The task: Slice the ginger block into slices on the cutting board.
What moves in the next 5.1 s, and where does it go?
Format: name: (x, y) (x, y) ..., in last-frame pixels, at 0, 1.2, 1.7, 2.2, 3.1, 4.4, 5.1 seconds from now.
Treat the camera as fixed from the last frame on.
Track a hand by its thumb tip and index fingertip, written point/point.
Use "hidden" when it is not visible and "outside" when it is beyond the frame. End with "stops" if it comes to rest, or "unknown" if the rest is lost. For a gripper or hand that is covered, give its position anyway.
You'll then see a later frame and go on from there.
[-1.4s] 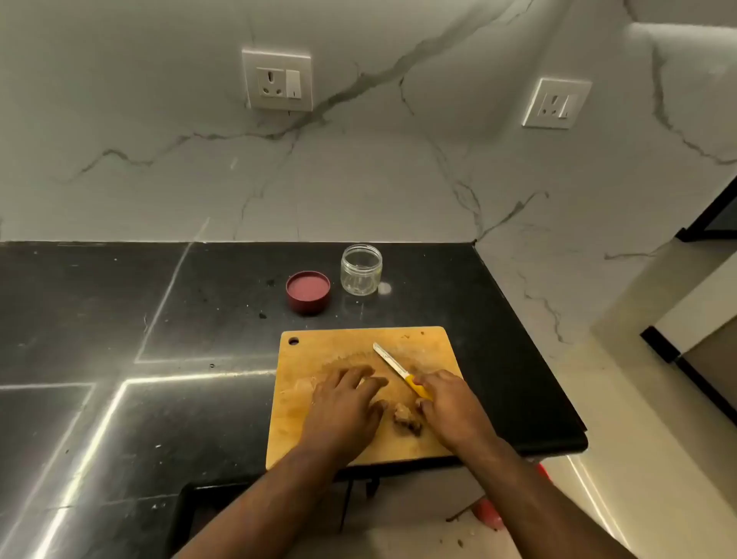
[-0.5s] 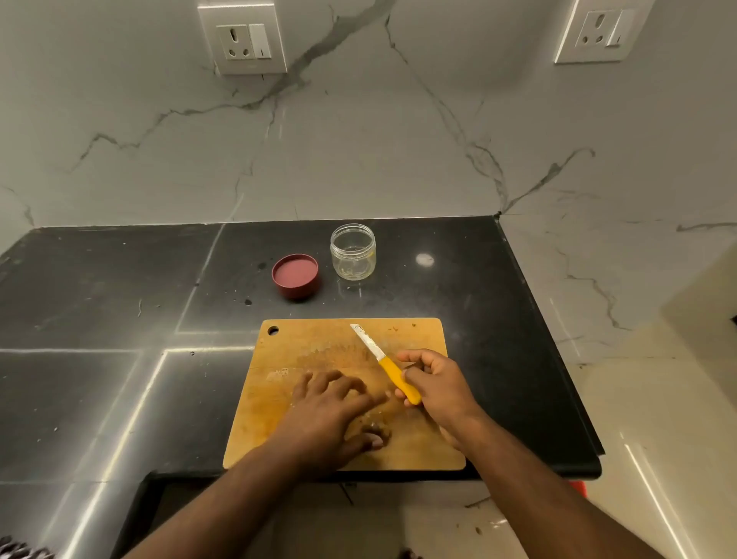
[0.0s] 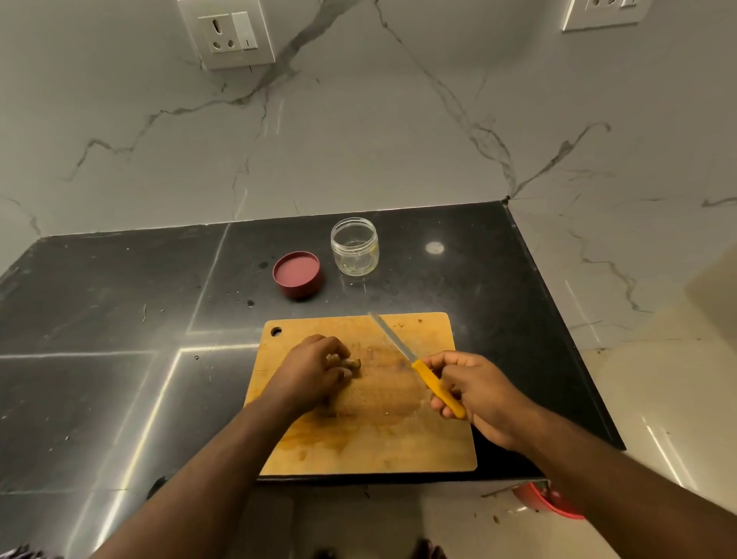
yellow-handled knife: (416, 363) (392, 383) (379, 379) (374, 376) (407, 381) (391, 394) (368, 386)
right hand: (446, 383)/(418, 373) (397, 400)/(393, 366) (384, 396)/(379, 359) (380, 396)/(372, 360) (416, 397)/(410, 361) (398, 408)/(394, 372) (372, 399)/(368, 360)

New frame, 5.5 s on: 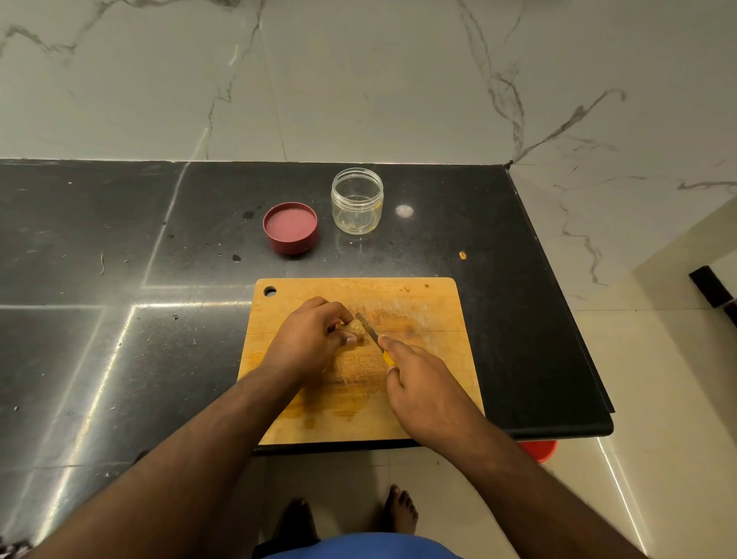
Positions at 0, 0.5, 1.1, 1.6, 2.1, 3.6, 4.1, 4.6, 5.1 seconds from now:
yellow-handled knife: (381, 349) (428, 323) (435, 347) (443, 347) (417, 364) (402, 356) (389, 349) (384, 342) (383, 339)
right hand: (388, 358)/(375, 323) (433, 351)/(430, 307) (444, 364)/(433, 326) (452, 364)/(443, 326) (427, 383)/(416, 342) (408, 371)/(401, 329) (394, 364)/(386, 323) (393, 358)/(378, 320) (398, 364)/(379, 326)

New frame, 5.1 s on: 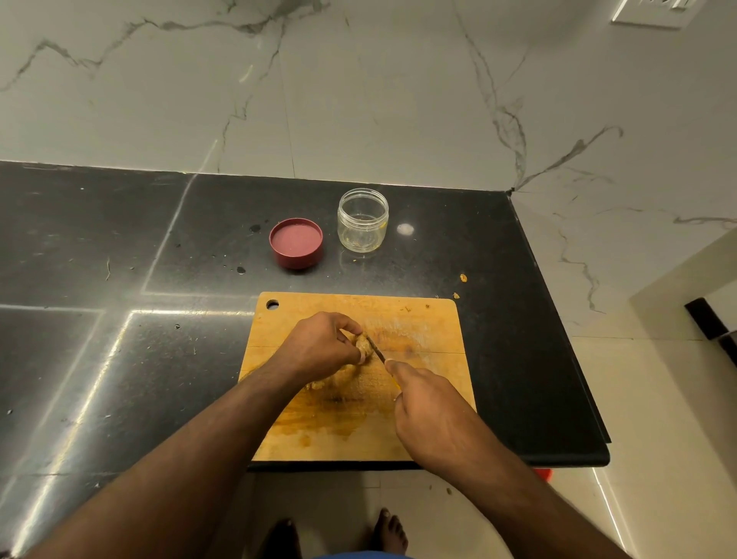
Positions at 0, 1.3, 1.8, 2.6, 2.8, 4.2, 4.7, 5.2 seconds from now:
yellow-handled knife: (383, 358) (415, 375) (425, 368) (397, 386) (385, 383) (372, 379) (413, 393) (439, 387)
piece of ginger root: (362, 347) (351, 344) (348, 349) (351, 354) stops
left hand: (362, 355)/(364, 330) (357, 352)/(350, 326) (343, 349)/(361, 329) (349, 356)/(348, 337) stops
right hand: (398, 384)/(380, 345) (429, 386)/(409, 350) (436, 381)/(422, 351) (404, 402)/(396, 358) (391, 398)/(385, 354) (384, 414)/(376, 365) (431, 415)/(412, 377) (455, 410)/(439, 377)

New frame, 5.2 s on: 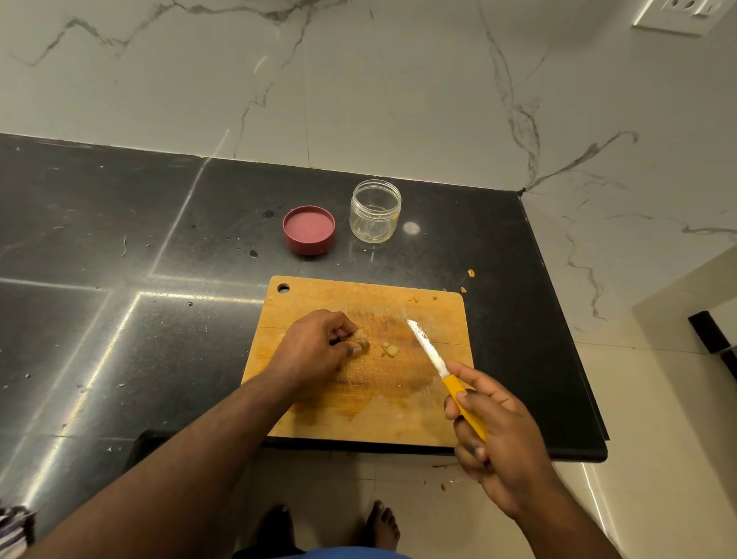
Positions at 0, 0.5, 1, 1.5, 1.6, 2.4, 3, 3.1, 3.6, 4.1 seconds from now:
yellow-handled knife: (444, 373) (450, 333) (442, 348) (390, 361) (386, 361) (375, 352) (374, 351) (378, 359) (412, 363) (376, 350)
right hand: (459, 397)/(445, 364) (465, 344)/(457, 308) (448, 363)/(443, 322) (395, 383)/(389, 338) (391, 383)/(385, 337) (385, 390)/(376, 343) (386, 387)/(375, 341) (391, 397)/(381, 350) (419, 385)/(410, 345) (386, 384)/(377, 339)

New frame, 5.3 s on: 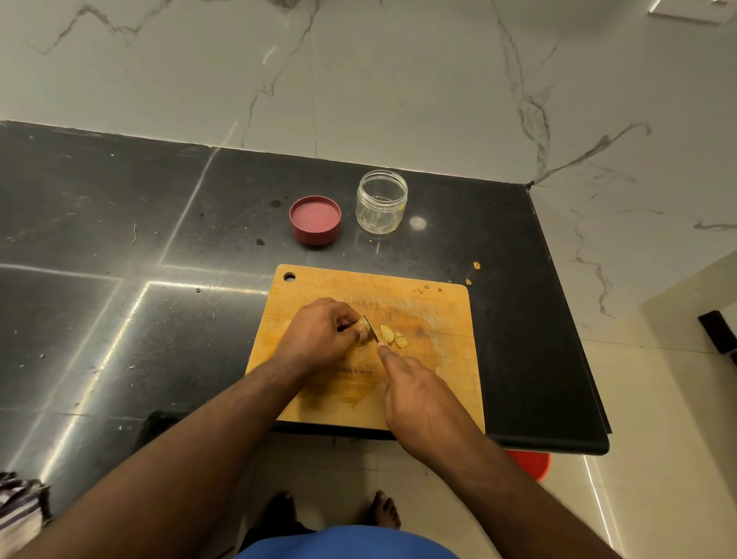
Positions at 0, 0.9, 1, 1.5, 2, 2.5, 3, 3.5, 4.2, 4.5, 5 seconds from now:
yellow-handled knife: (377, 339) (383, 343) (381, 342) (375, 338) (375, 338) (381, 352) (392, 361) (381, 343) (399, 346) (378, 341) (372, 338)
right hand: (393, 377)/(380, 333) (391, 370)/(385, 329) (389, 370)/(384, 327) (388, 374)/(378, 327) (385, 371)/(376, 328) (393, 391)/(382, 341) (405, 388)/(398, 348) (392, 375)/(383, 332) (405, 374)/(400, 332) (386, 376)/(381, 329) (387, 375)/(376, 330)

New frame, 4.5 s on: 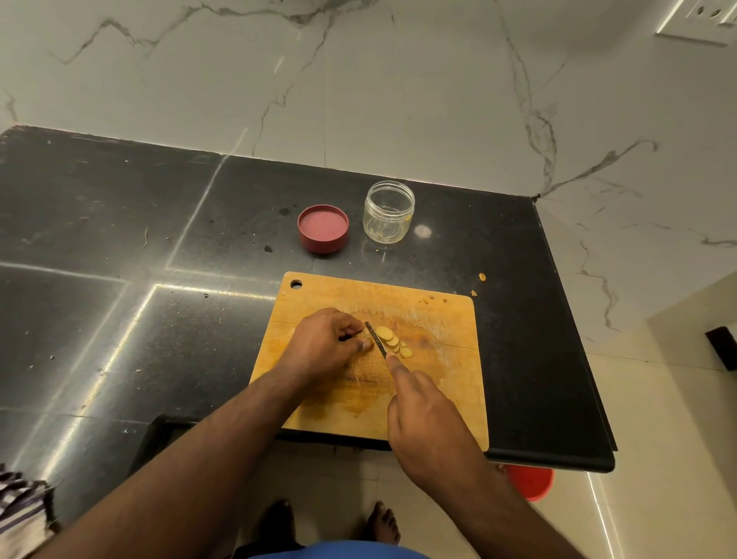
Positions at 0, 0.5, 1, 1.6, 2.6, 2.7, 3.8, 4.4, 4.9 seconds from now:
yellow-handled knife: (383, 350) (377, 347) (379, 351) (395, 370) (379, 350) (379, 350) (380, 358) (400, 357) (376, 353)
right hand: (391, 387)/(386, 339) (392, 385)/(381, 340) (393, 388)/(381, 343) (407, 404)/(399, 359) (388, 390)/(381, 343) (389, 390)/(381, 342) (392, 398)/(383, 350) (407, 388)/(403, 343) (386, 395)/(378, 343)

